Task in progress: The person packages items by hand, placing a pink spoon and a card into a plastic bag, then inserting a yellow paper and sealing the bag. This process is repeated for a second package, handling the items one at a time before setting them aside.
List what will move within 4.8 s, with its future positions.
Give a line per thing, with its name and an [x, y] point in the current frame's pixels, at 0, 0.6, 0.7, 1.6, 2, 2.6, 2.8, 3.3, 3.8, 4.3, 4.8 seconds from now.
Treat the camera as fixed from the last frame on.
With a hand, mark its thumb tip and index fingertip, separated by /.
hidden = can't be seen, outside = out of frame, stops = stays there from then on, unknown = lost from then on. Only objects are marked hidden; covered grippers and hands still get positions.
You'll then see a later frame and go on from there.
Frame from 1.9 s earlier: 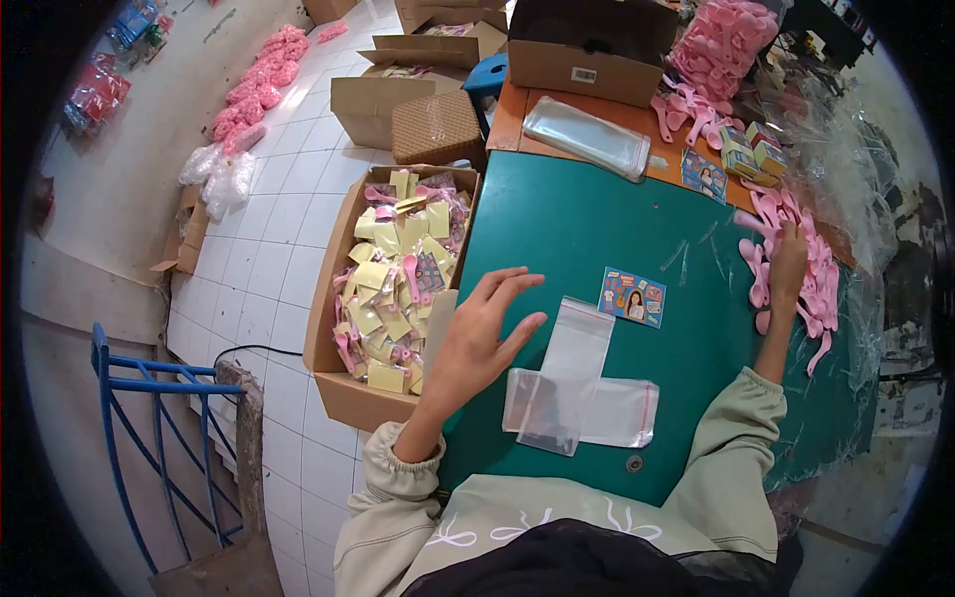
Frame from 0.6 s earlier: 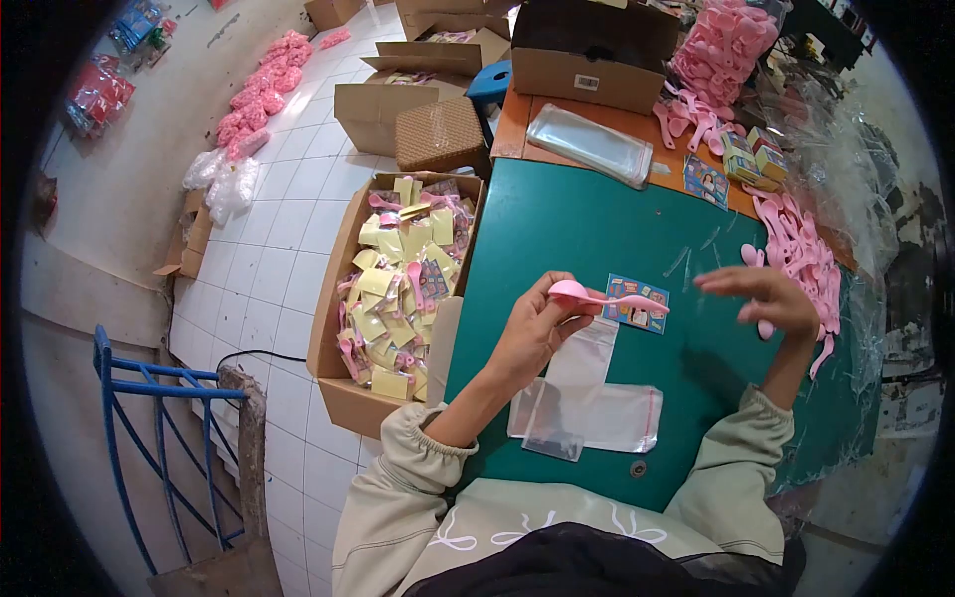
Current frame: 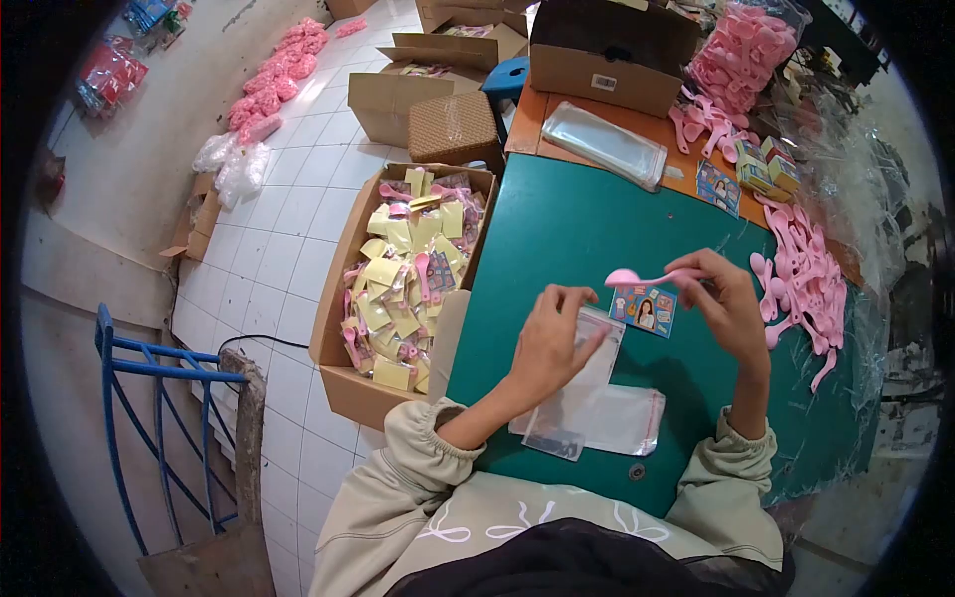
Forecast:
pink plastic spoon: [651, 279] [655, 299] [649, 295] [650, 329] [640, 322] [638, 298] [628, 315] [633, 331] [599, 340] [568, 344] [570, 359]
picture card with yellow back: [643, 309] [643, 309] [643, 309] [643, 309] [643, 309] [643, 309] [643, 309] [643, 309] [643, 309] [649, 305] [672, 308]
clear plastic bag: [575, 381] [560, 353] [561, 353] [559, 352] [559, 346] [562, 347] [565, 349] [582, 354] [583, 346] [566, 333] [575, 343]
stack of clear plastic bags: [573, 385] [553, 356] stops
left hand: [597, 328]/[590, 297] [580, 341]/[590, 312] [580, 336]/[589, 313] [582, 320]/[580, 314] [581, 310]/[576, 303] [592, 317]/[596, 308] [601, 329]/[607, 315] [603, 332]/[613, 337] [597, 314]/[617, 328] [560, 295]/[589, 302] [584, 309]/[601, 323]
right hand: [673, 285]/[669, 276] [679, 281]/[682, 271] [674, 282]/[679, 272] [669, 302]/[676, 289] [657, 296]/[664, 287] [673, 274]/[688, 261] [659, 284]/[675, 269] [659, 298]/[674, 282] [649, 319]/[646, 296] [668, 323]/[667, 290] [701, 306]/[701, 277]

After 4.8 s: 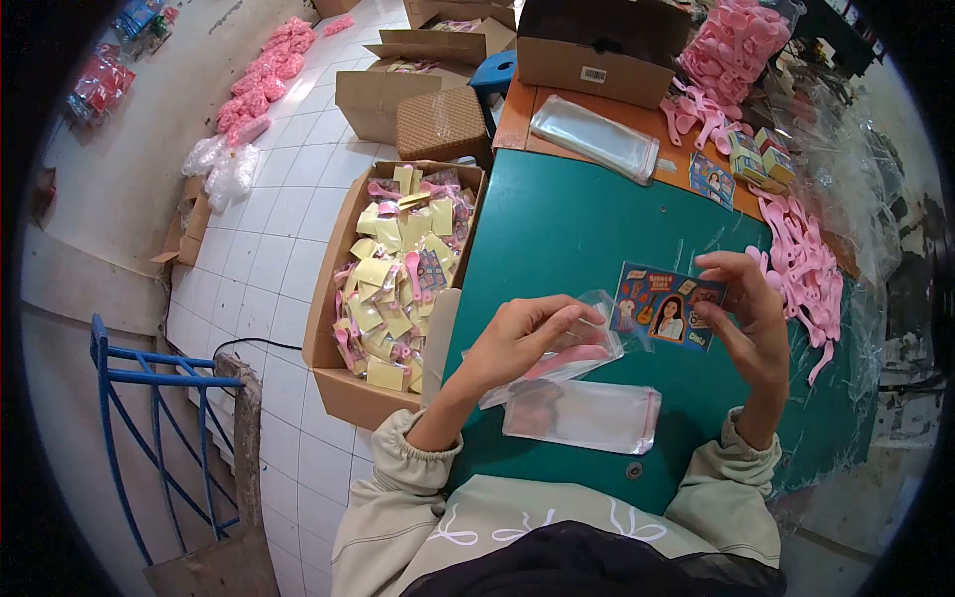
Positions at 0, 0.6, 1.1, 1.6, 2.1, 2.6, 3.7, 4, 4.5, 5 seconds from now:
pink plastic spoon: [563, 361] [575, 382] [604, 331] [601, 322] [587, 293] [583, 282] [582, 325] [584, 328] [591, 338] [590, 344]
picture card with yellow back: [667, 307] [612, 346] [613, 307] [587, 296] [582, 276] [579, 258] [571, 288] [570, 293] [575, 303] [571, 304]
clear plastic bag: [567, 346] [582, 361] [608, 319] [609, 310] [597, 288] [579, 279] [572, 303] [570, 308] stops
left hand: [576, 310]/[594, 324] [604, 351]/[614, 314] [562, 318]/[554, 265] [560, 303]/[561, 272] [545, 284]/[521, 240] [551, 340]/[546, 294] [560, 352]/[579, 344] [548, 363]/[568, 352] [557, 369]/[553, 356] [557, 356]/[547, 344]
right hand: [697, 306]/[697, 276] [617, 361]/[620, 334] [642, 317]/[654, 311] [641, 317]/[641, 306] [643, 306]/[630, 284] [582, 350]/[581, 326] [772, 326]/[783, 298] [592, 363]/[596, 344] [601, 355]/[607, 352] [604, 341]/[612, 340]

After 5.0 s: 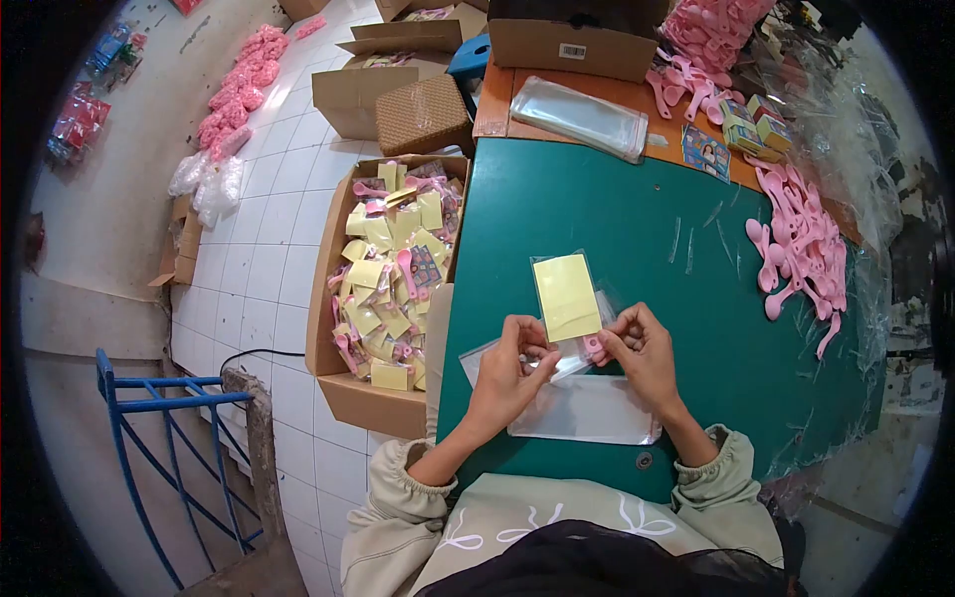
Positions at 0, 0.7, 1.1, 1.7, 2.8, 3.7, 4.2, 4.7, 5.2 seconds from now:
pink plastic spoon: [589, 337] [485, 305] hidden hidden hidden hidden hidden hidden hidden
picture card with yellow back: [567, 297] [460, 260] hidden hidden hidden hidden hidden hidden hidden
clear plastic bag: [569, 309] [463, 271] hidden hidden hidden hidden hidden hidden hidden
pink plastic spoon: hidden [783, 299] [783, 296] [771, 296] [638, 296] [573, 320] [447, 344] [536, 336] [575, 376]
clear plastic bag: hidden [542, 353] [542, 353] [554, 357] [561, 345] [577, 298] [452, 335] [555, 292] [568, 351]
picture card with yellow back: hidden hidden hidden [710, 155] [710, 155] [710, 155] [700, 150] [696, 164] [638, 309]
left hand: [556, 353]/[545, 341] [450, 334]/[432, 282] [503, 297]/[481, 271] [577, 288]/[567, 280] [591, 284]/[595, 278] [533, 279]/[563, 277] [437, 306]/[483, 300] [516, 266]/[545, 271] [586, 301]/[592, 300]
right hand: [604, 333]/[612, 331] [736, 294]/[730, 269] [776, 303]/[775, 285] [771, 311]/[774, 297] [660, 286]/[650, 273] [785, 249]/[776, 233] [712, 158]/[711, 139] [725, 158]/[722, 140] [670, 294]/[671, 279]

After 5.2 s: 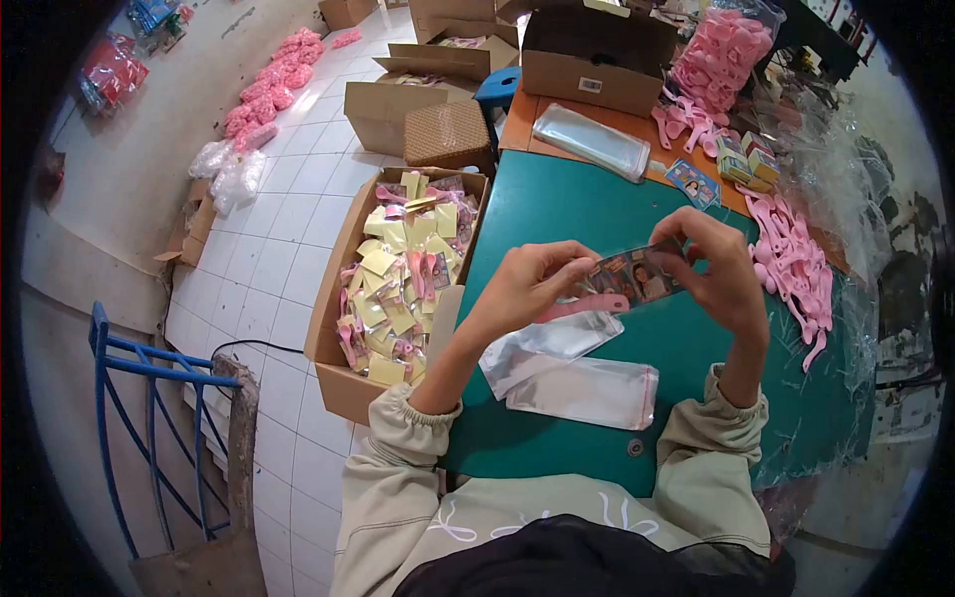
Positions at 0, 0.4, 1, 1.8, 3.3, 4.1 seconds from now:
pink plastic spoon: [582, 307] [579, 325] [563, 290] hidden [558, 318] [574, 329]
clear plastic bag: [575, 298] [570, 310] [572, 278] [546, 286] [549, 294] [559, 307]
picture card with yellow back: [633, 278] [609, 293] [577, 267] [552, 267] [551, 280] [557, 297]
left hand: [590, 262]/[594, 270] [597, 281]/[600, 268] [542, 286]/[528, 236] [521, 340]/[504, 294] [531, 337]/[551, 332] [540, 354]/[537, 345]
right hand: [659, 256]/[659, 241] [619, 292]/[636, 270] [606, 279]/[613, 272] [559, 348]/[554, 323] [706, 288]/[710, 257] [587, 346]/[590, 339]

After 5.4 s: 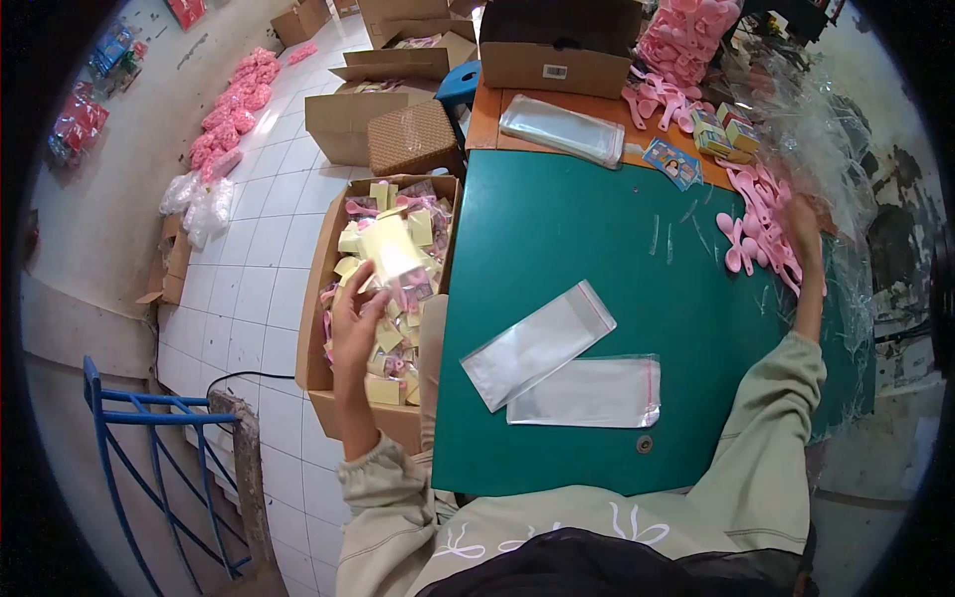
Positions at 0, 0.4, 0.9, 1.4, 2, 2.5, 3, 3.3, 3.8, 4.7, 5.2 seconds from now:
pink plastic spoon: hidden hidden hidden [743, 227] [593, 321] [552, 302] [631, 236] [630, 275] [625, 300] [597, 291] [559, 338]
clear plastic bag: [537, 345] [537, 345] [537, 345] [537, 345] [537, 345] [537, 345] [537, 345] [544, 345] [552, 330] [552, 328] [556, 318]
left hand: [386, 299]/[370, 269] [450, 299]/[436, 265] [591, 311]/[590, 264] [587, 327]/[590, 287] [553, 299]/[547, 284] [510, 302]/[517, 292] [565, 290]/[555, 264] [567, 313]/[567, 290] [554, 291]/[548, 283] [567, 300]/[569, 283] [568, 295]/[586, 299]
right hand: [785, 235]/[774, 220] [748, 224]/[749, 219] [737, 207]/[742, 203] [727, 208]/[738, 206] [744, 258]/[733, 238] [770, 195]/[774, 178] [664, 232]/[657, 218] [659, 249]/[655, 240] [645, 272]/[645, 264] [626, 261]/[640, 247] [632, 289]/[610, 276]

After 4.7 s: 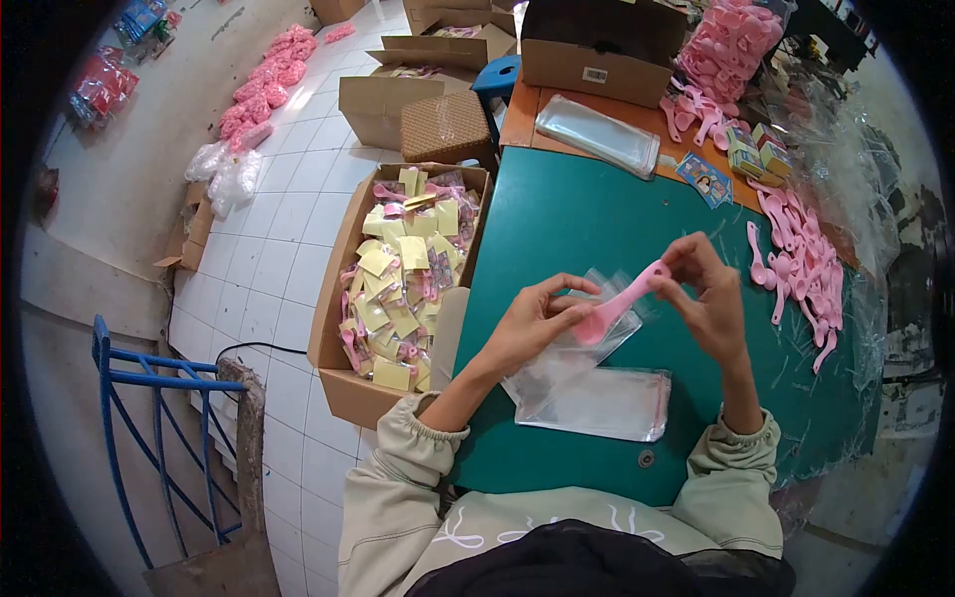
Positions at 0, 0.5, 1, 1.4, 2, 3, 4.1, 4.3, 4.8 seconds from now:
pink plastic spoon: [619, 303] [577, 346] [557, 342] [552, 337] [561, 369] [563, 379] [597, 267] [575, 303] hidden
clear plastic bag: [570, 334] [572, 325] [563, 319] [554, 330] [567, 358] [581, 365] [598, 267] [562, 289] [559, 286]
picture card with yellow back: [704, 179] [704, 179] [711, 175] [665, 251] [608, 341] [604, 355] [595, 252] [558, 264] [558, 265]
left hand: [588, 308]/[592, 291] [590, 304]/[608, 310] [552, 278]/[578, 288] [565, 290]/[588, 285] [589, 336]/[588, 332] [588, 350]/[591, 298] [545, 302]/[528, 262] [549, 321]/[535, 276] [540, 334]/[537, 294]
right hand: [651, 277]/[667, 264] [655, 307]/[635, 290] [725, 189]/[733, 173] [700, 248]/[704, 207] [631, 340]/[628, 306] [610, 357]/[607, 332] [614, 283]/[618, 261] [586, 335]/[578, 304] [565, 362]/[565, 344]

